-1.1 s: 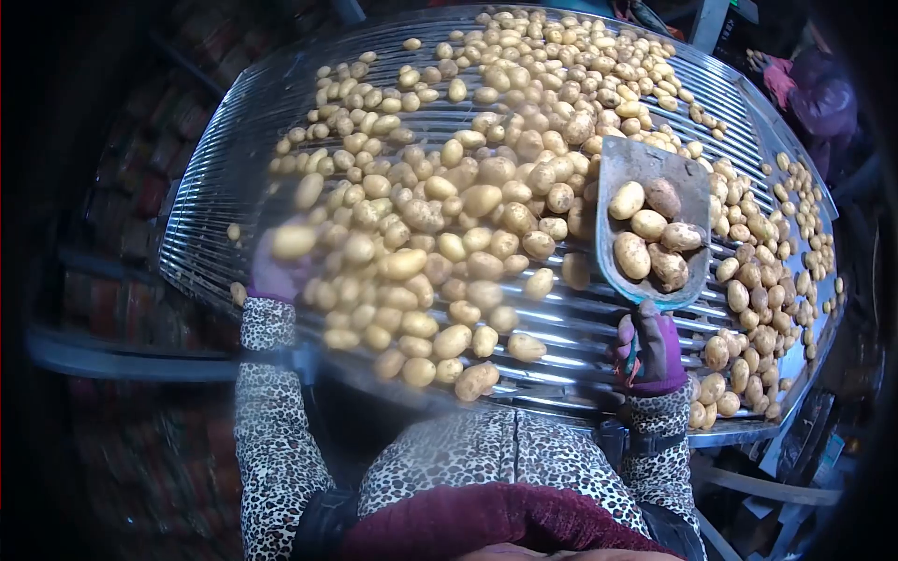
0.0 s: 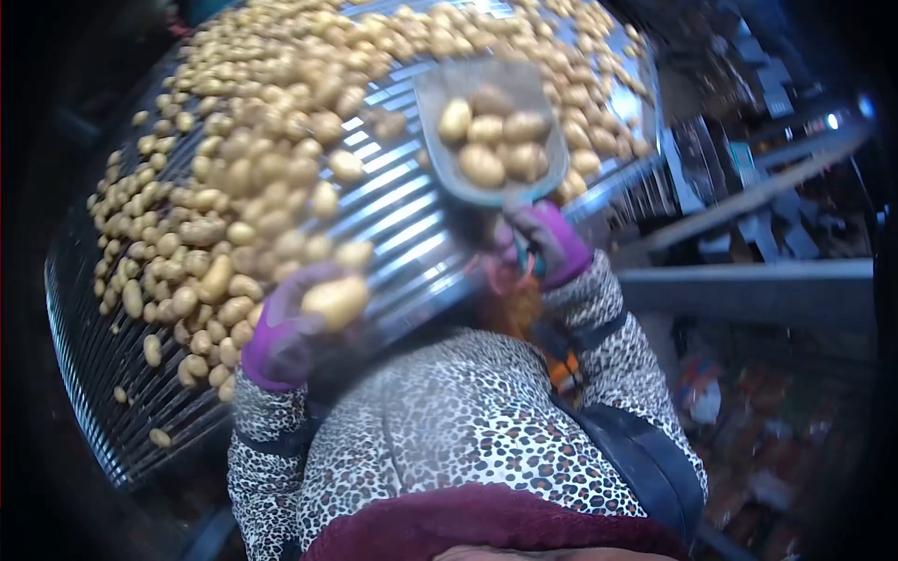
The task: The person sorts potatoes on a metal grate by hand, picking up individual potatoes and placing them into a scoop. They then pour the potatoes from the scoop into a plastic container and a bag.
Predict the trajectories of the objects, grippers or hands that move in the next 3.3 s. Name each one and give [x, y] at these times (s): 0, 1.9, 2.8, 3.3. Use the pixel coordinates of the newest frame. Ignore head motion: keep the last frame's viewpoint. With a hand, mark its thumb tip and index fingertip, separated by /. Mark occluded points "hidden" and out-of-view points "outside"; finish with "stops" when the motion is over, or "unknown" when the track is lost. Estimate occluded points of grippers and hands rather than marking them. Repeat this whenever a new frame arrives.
teal plastic scoop: [491, 133] [473, 25] [563, 276] [539, 317]
bunch of six blemished potatoes: [494, 137] [480, 41] [574, 284] [548, 324]
large yellow potato: hidden hidden [220, 444] [227, 418]
left hand: [324, 312]/[339, 269] [124, 314]/[115, 294] [223, 482]/[202, 369] [199, 430]/[220, 356]
right hand: [513, 229]/[504, 238] [516, 183]/[502, 204] [564, 404]/[555, 405] [556, 415]/[545, 431]

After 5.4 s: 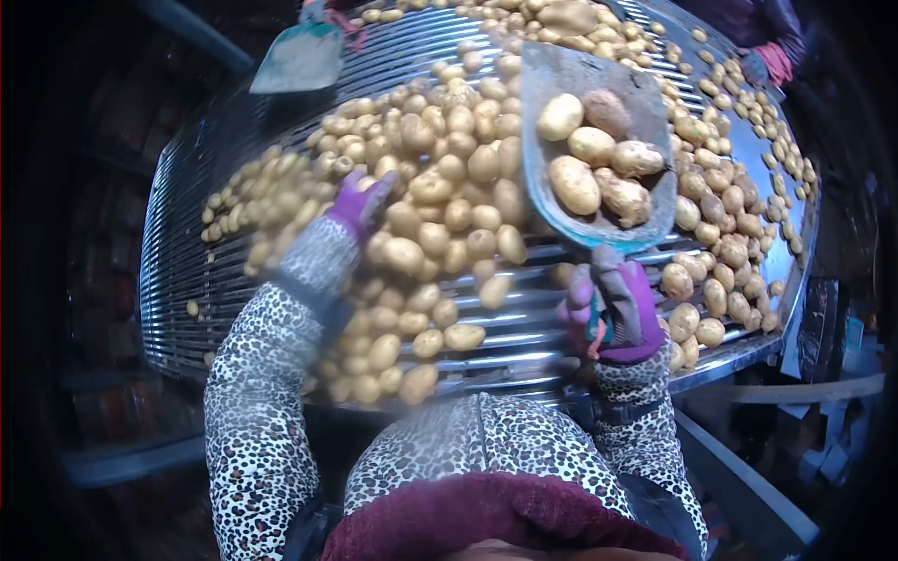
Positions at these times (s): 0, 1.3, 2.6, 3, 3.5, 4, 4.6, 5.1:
teal plastic scoop: [596, 151] [592, 154] [582, 147] [600, 271] [657, 480] [645, 493] [665, 492] [693, 455]
bunch of six blemished potatoes: [600, 157] [587, 168] [579, 152] [595, 336] outside [629, 545] [608, 514] [608, 514]
pile of yellow potatoes: [414, 196] [424, 188] [431, 166] [507, 187] stops
left hand: [393, 187]/[377, 168] [452, 266]/[424, 221] [376, 224]/[372, 177] [358, 382]/[350, 325] [417, 401]/[415, 368] [428, 376]/[435, 345] [431, 394]/[429, 354] [437, 392]/[434, 347]
right hand: [610, 249]/[589, 276] [602, 248]/[583, 270] [573, 307]/[571, 278] [592, 414]/[578, 417] [575, 551]/[569, 547] [605, 505]/[601, 504] [626, 509]/[633, 514] [634, 497]/[627, 495]

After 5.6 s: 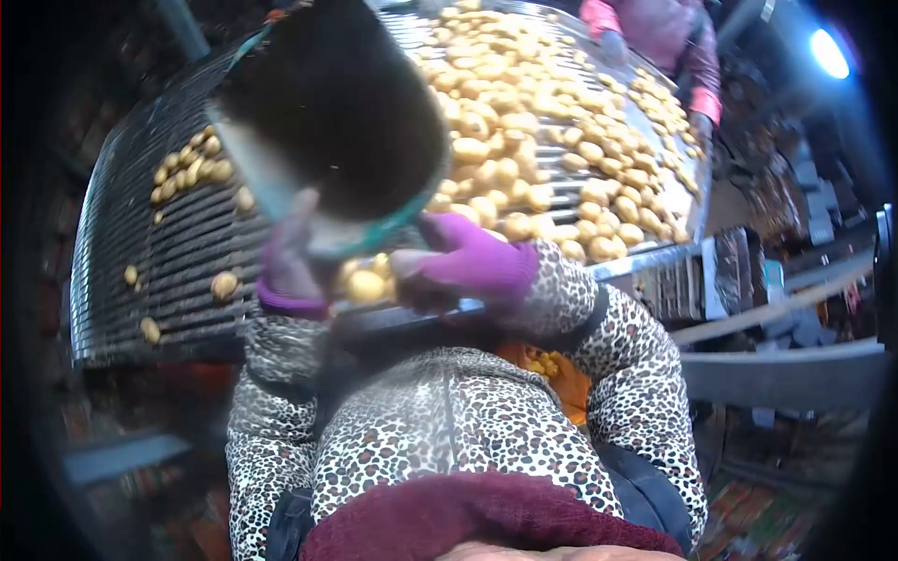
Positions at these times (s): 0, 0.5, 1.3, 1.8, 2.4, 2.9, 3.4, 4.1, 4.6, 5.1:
teal plastic scoop: [330, 123] [156, 326] [110, 301] [148, 220] [258, 103] [335, 66] [441, 66] [336, 41] [287, 164] [407, 176]
pile of yellow potatoes: [491, 140] [491, 140] [491, 140] [454, 137] [428, 114] [461, 96] [517, 131] [521, 152] [521, 152] [556, 150]
left hand: [323, 224]/[318, 187] [168, 378]/[172, 361] [108, 326]/[106, 325] [131, 244]/[127, 250] [241, 136]/[230, 112] [338, 88]/[334, 63] [438, 76]/[437, 64] [290, 16]/outside [258, 139]/[266, 133] [395, 146]/[405, 139]
right hand: [403, 267]/[392, 260] [303, 300]/[278, 297] [562, 240]/[567, 218] [563, 247]/[569, 227] [557, 237]/[568, 219] [560, 233]/[572, 216] [560, 237]/[572, 217] [571, 243]/[582, 224] [607, 246]/[619, 238] [604, 240]/[614, 230]

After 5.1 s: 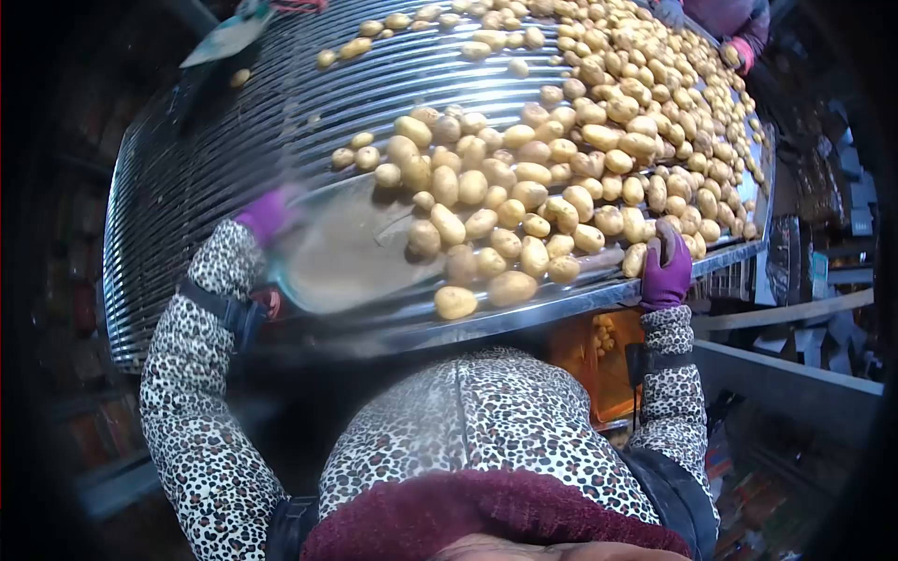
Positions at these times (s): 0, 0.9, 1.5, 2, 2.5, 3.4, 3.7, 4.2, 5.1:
teal plastic scoop: [341, 250] [428, 197] [663, 145] [634, 46] [201, 250] [324, 96] [284, 296] [543, 168] [617, 12]
pile of yellow potatoes: [582, 154] [617, 140] [680, 120] [673, 127] [673, 127] [673, 127] [673, 127] [655, 116] [677, 127]
left hand: [297, 221]/[300, 195] [353, 234]/[376, 164] [621, 124]/[638, 110] outside [127, 334]/[128, 279] [176, 140]/[225, 81] [190, 367]/[201, 323] [452, 193]/[473, 146] outside

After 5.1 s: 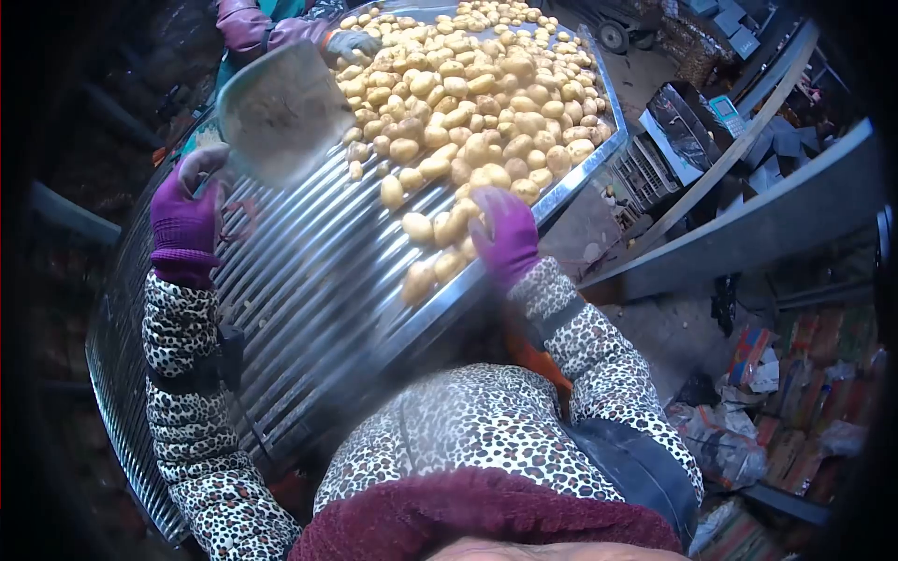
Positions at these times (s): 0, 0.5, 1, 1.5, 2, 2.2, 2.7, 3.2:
teal plastic scoop: [281, 115] [264, 294] [396, 245] [580, 265] [627, 399] hidden hidden hidden
small knife: hidden hidden hidden hidden hidden [560, 432] [346, 474] hidden
left hand: [222, 177]/[222, 150] [228, 374]/[218, 357] [342, 303]/[342, 286] [492, 325]/[498, 307] [569, 377]/[573, 351] [468, 417]/[460, 389] outside unknown
right hand: [472, 221]/[474, 190] [428, 235]/[418, 222] [516, 395]/[518, 372] [584, 410]/[589, 393] [584, 457]/[583, 450] [566, 450]/[565, 440] [328, 500]/[310, 494] [275, 544]/[260, 539]

